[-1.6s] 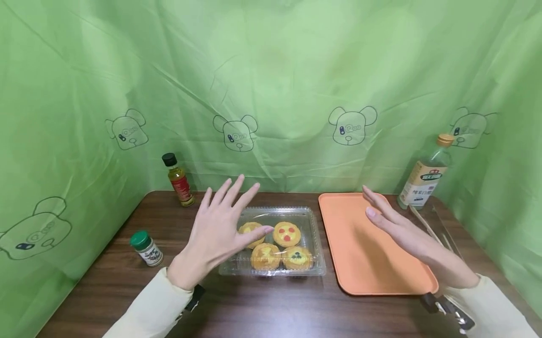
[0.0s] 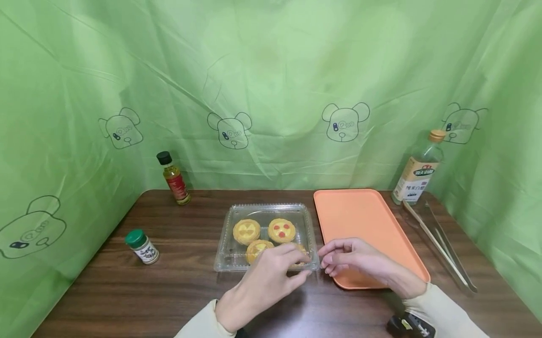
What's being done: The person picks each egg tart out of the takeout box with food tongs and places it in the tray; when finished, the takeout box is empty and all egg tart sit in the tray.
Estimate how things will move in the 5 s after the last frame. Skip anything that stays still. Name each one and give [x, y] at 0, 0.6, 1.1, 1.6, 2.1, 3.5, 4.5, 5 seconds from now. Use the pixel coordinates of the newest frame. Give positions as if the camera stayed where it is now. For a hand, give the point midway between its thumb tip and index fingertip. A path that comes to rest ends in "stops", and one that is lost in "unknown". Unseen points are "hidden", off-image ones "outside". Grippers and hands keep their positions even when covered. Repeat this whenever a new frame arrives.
left hand: [309, 270] [307, 274] [306, 275] [303, 274] [302, 272] [307, 265] [239, 241] [225, 244]
right hand: [321, 262] [319, 270] [318, 273] [318, 274] [319, 274] [310, 258] stops

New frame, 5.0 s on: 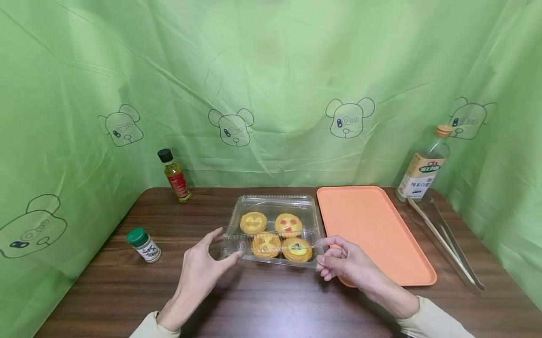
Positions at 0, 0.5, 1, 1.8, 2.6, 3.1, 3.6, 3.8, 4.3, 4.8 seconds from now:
left hand: [229, 243] [229, 247] [227, 247] [223, 246] [224, 225] [219, 200] [222, 172] [225, 167] [231, 170] [230, 182]
right hand: [317, 256] [317, 255] [317, 256] [318, 256] [317, 242] [317, 247] [319, 255] [319, 256] [321, 261] [321, 267]

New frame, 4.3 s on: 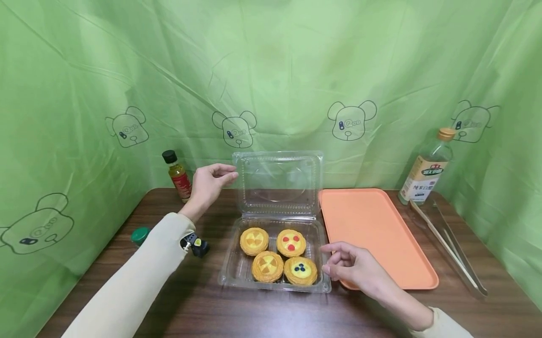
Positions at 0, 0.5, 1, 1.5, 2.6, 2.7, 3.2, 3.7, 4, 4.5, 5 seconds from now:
left hand: [233, 171] [232, 183] [233, 192] [236, 195] [226, 213] [226, 217] [231, 230] stops
right hand: [322, 262] [322, 268] [321, 268] [318, 269] [317, 265] [316, 266] [317, 265] [318, 264] [322, 261] [372, 224] [423, 216]

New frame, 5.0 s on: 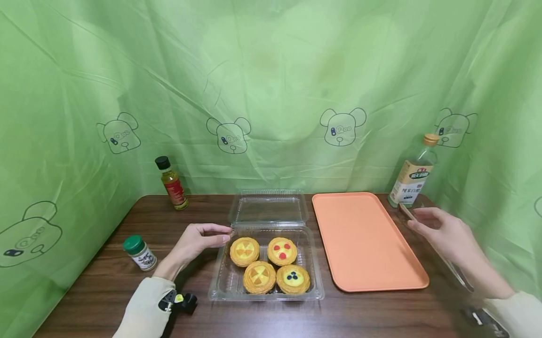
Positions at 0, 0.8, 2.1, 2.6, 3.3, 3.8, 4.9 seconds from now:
metal food tongs: [439, 246] [437, 246] [434, 228] [401, 215] [352, 228] [316, 243] [292, 248]
right hand: [413, 217] [440, 234] [442, 228] [410, 219] [351, 229] [315, 245] [289, 251]

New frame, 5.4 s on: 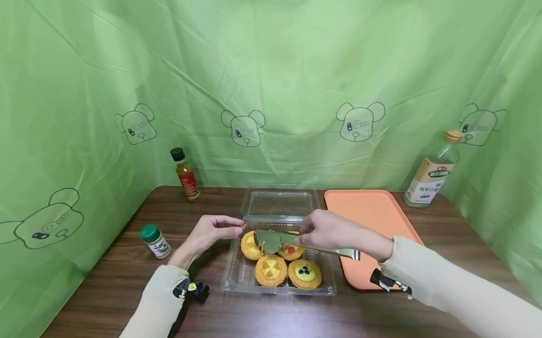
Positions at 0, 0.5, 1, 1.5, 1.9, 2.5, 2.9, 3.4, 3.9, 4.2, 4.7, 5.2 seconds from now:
metal food tongs: [302, 242] [295, 243] [294, 245] [302, 241] [316, 231] [341, 219] [358, 211] [372, 205] stops
egg tart with yellow fruit pieces: [254, 244] [254, 244] [254, 244] [257, 237] [268, 223] [292, 207] [310, 197] [329, 190] [336, 193] stops
right hand: [298, 246] [290, 248] [290, 248] [297, 243] [311, 231] [337, 219] [353, 210] [369, 204] [373, 204] [373, 206] stops

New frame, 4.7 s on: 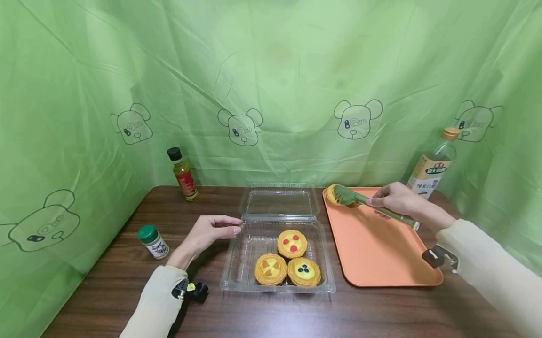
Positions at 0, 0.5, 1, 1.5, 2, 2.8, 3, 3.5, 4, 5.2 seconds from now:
metal food tongs: [373, 204] [372, 203] [378, 202] [390, 201] [374, 212] [337, 240] [329, 247] [322, 254] [315, 254] [307, 257]
right hand: [370, 205] [369, 206] [374, 203] [384, 198] [367, 210] [331, 239] [323, 245] [315, 253] [308, 253] [303, 259]

